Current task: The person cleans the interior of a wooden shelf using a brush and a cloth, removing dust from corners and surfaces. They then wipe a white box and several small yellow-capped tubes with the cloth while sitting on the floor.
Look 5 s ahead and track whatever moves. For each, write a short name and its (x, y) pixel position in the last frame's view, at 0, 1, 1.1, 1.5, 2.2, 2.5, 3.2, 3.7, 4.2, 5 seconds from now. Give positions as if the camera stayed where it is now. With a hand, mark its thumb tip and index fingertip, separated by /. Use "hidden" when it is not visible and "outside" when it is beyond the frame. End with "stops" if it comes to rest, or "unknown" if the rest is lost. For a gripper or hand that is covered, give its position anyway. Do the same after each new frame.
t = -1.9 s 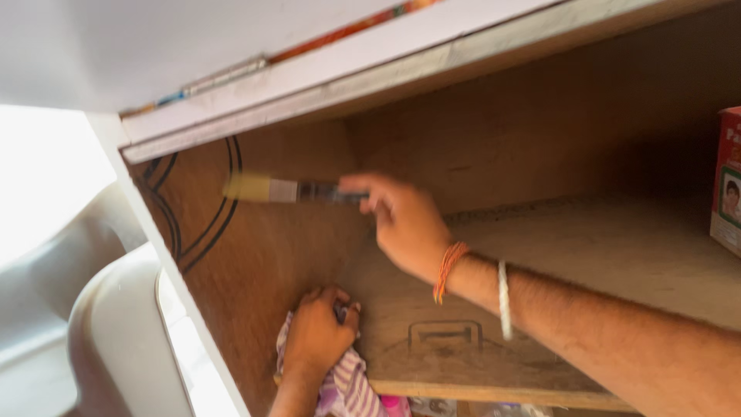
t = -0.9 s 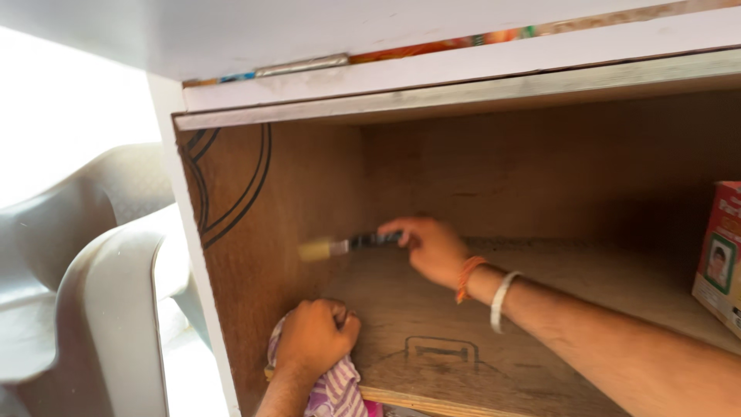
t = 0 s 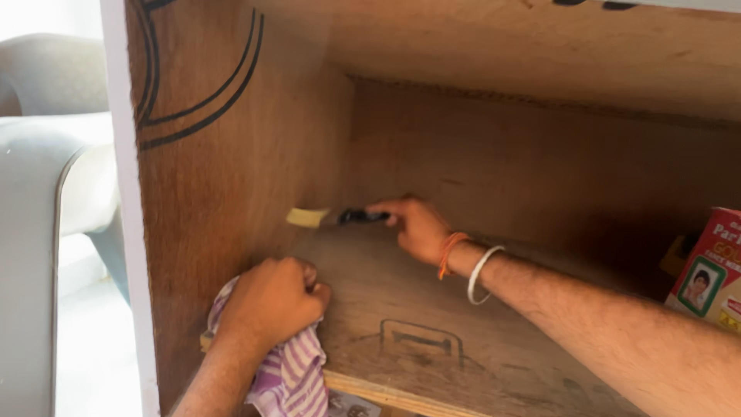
black-handled paintbrush: (338, 217) (346, 233) (340, 243) (325, 258) (308, 253) (320, 255) (308, 261) (338, 234) (348, 225) (353, 209)
purple and white checked cloth: (287, 368) (294, 353) (297, 354) (430, 384) outside outside (334, 416) (381, 346) (388, 346) (297, 332)
left hand: (319, 290)/(306, 298) (325, 294)/(313, 304) (326, 296)/(316, 305) (473, 328)/(462, 334) (379, 355)/(361, 307) (374, 363)/(376, 333) (365, 350)/(373, 322) (373, 346)/(381, 320) (386, 349)/(387, 320) (336, 273)/(328, 238)
right hand: (408, 229)/(369, 206) (400, 209)/(372, 211) (396, 217)/(367, 220) (389, 222)/(361, 228) (385, 225)/(345, 227) (381, 227)/(346, 229) (379, 238)/(338, 238) (401, 216)/(364, 212) (401, 210)/(373, 207) (390, 206)/(377, 196)

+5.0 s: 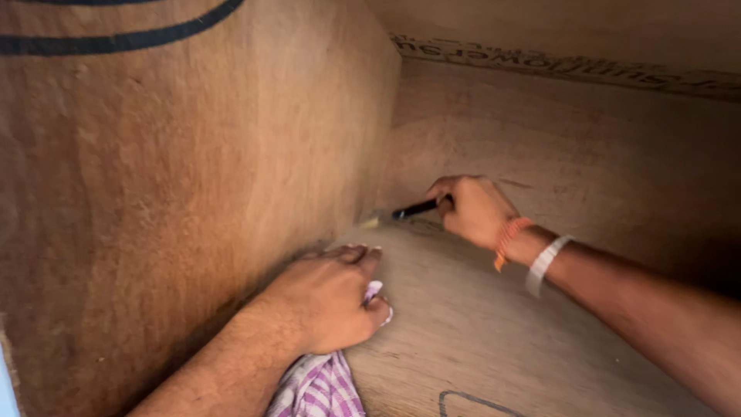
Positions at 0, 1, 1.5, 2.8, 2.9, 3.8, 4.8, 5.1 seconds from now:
black-handled paintbrush: (401, 213) (390, 192) (426, 201) (426, 176) (418, 189) (406, 197) (410, 142) (429, 119)
purple and white checked cloth: (318, 385) (316, 407) (315, 401) (325, 375) (330, 357) (318, 291) (326, 299) (329, 305)
left hand: (380, 302)/(369, 249) (388, 269)/(368, 242) (393, 269)/(372, 251) (392, 238)/(386, 202) (384, 227)/(385, 184) (365, 230)/(383, 184) (371, 237)/(388, 183) (370, 237)/(388, 186)
right hand: (451, 211)/(433, 197) (393, 170)/(399, 172) (419, 171)/(431, 171) (434, 139)/(438, 140) (426, 158)/(426, 158) (404, 174)/(418, 171) (425, 162)/(420, 155) (445, 158)/(440, 137)

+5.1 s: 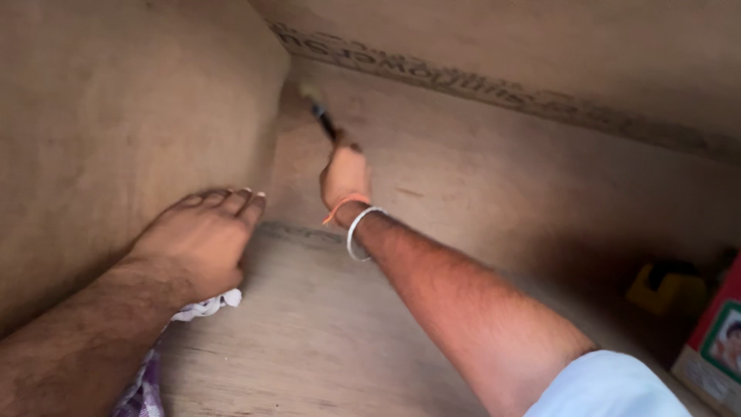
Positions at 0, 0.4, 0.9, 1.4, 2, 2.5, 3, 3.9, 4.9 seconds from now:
black-handled paintbrush: (321, 115) (300, 118) (295, 135) (304, 165) (283, 199) (294, 199) (288, 190) (285, 211) (320, 205)
purple and white checked cloth: (150, 365) (167, 329) (138, 379) (151, 326) (147, 330) (137, 340) (132, 348) (138, 357) (185, 306)
left hand: (228, 260)/(258, 192) (226, 260)/(254, 197) (220, 265)/(248, 196) (210, 264)/(219, 231) (212, 258)/(208, 249) (209, 260)/(206, 250) (211, 253)/(217, 236) (211, 250)/(229, 220) (224, 241)/(254, 196)
right hand: (338, 163)/(333, 137) (330, 149)/(322, 128) (331, 161)/(313, 145) (342, 183)/(327, 162) (317, 193)/(296, 182) (318, 192)/(309, 184) (316, 184)/(305, 176) (321, 189)/(303, 183) (352, 194)/(353, 194)

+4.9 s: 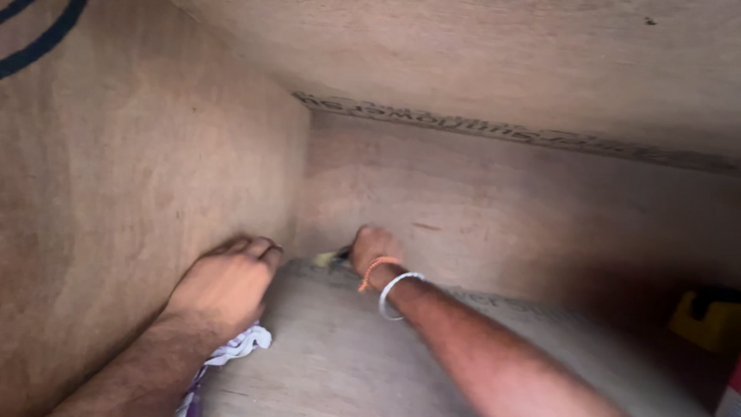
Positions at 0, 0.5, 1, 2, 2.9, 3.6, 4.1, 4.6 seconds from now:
black-handled paintbrush: (336, 256) (379, 163) (393, 175) (399, 193) (523, 202) (448, 231) (394, 243) (449, 266)
purple and white checked cloth: (220, 357) (220, 358) (238, 363) hidden hidden hidden (152, 348) (152, 348)
left hand: (251, 298)/(275, 257) (250, 291)/(271, 259) (261, 306)/(303, 247) (358, 261)/(385, 227) (354, 266)/(373, 233) (356, 267)/(374, 237) (360, 270)/(372, 242) (337, 270)/(349, 251)
right hand: (363, 244)/(365, 244) (401, 175)/(410, 186) (407, 188)/(412, 201) (403, 232)/(411, 227) (518, 224)/(513, 237) (472, 238)/(473, 243) (415, 260)/(415, 257) (451, 259)/(476, 253)

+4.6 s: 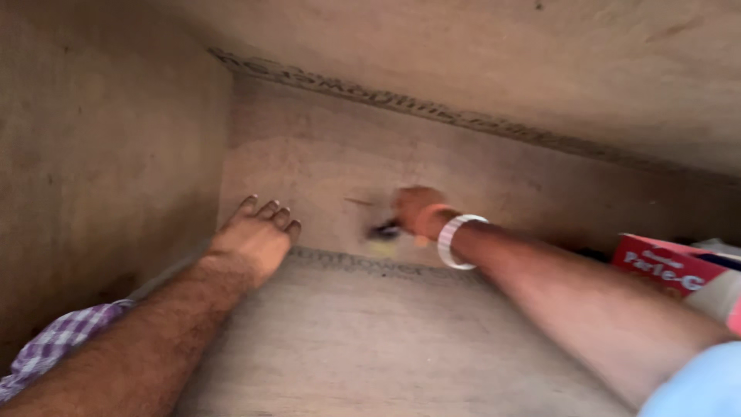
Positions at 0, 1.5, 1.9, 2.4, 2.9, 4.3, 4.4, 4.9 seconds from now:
black-handled paintbrush: (386, 233) (259, 215) (290, 243) (372, 237) (414, 232) (408, 245) (412, 259) (390, 267)
left hand: (281, 242)/(291, 223) (245, 256)/(240, 252) (240, 265)/(241, 257) (318, 288)/(336, 273) (333, 285)/(352, 269) (326, 262)/(325, 247) (337, 257)/(329, 250) (231, 300)/(233, 264)
right hand: (388, 227)/(409, 220) (283, 216)/(275, 210) (323, 230)/(313, 222) (407, 224)/(397, 221) (444, 223)/(437, 223) (457, 236)/(443, 234) (450, 253)/(435, 253) (422, 261)/(409, 259)

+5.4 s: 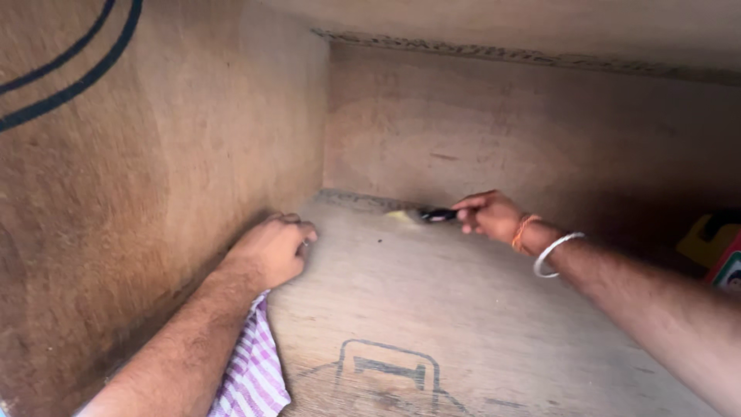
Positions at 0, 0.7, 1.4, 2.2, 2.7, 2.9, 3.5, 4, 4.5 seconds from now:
black-handled paintbrush: (428, 215) (390, 216) (330, 207) (342, 184) (349, 184) (338, 198) (381, 223) (408, 235) (389, 232)
purple and white checked cloth: (252, 365) (244, 365) (255, 354) (250, 339) (249, 348) (258, 345) outside outside outside
left hand: (296, 253)/(311, 238) (291, 254)/(316, 243) (289, 266)/(304, 258) (288, 262)/(300, 252) (288, 264)/(298, 255) (291, 260)/(300, 250) (279, 309)/(302, 297) (253, 297)/(261, 309) (265, 308)/(265, 316)
right hand: (464, 216)/(446, 211) (440, 206)/(427, 206) (363, 211)/(350, 199) (373, 182)/(361, 176) (382, 178)/(370, 174) (360, 199)/(349, 191) (419, 228)/(402, 219) (453, 231)/(432, 223) (447, 231)/(417, 225)

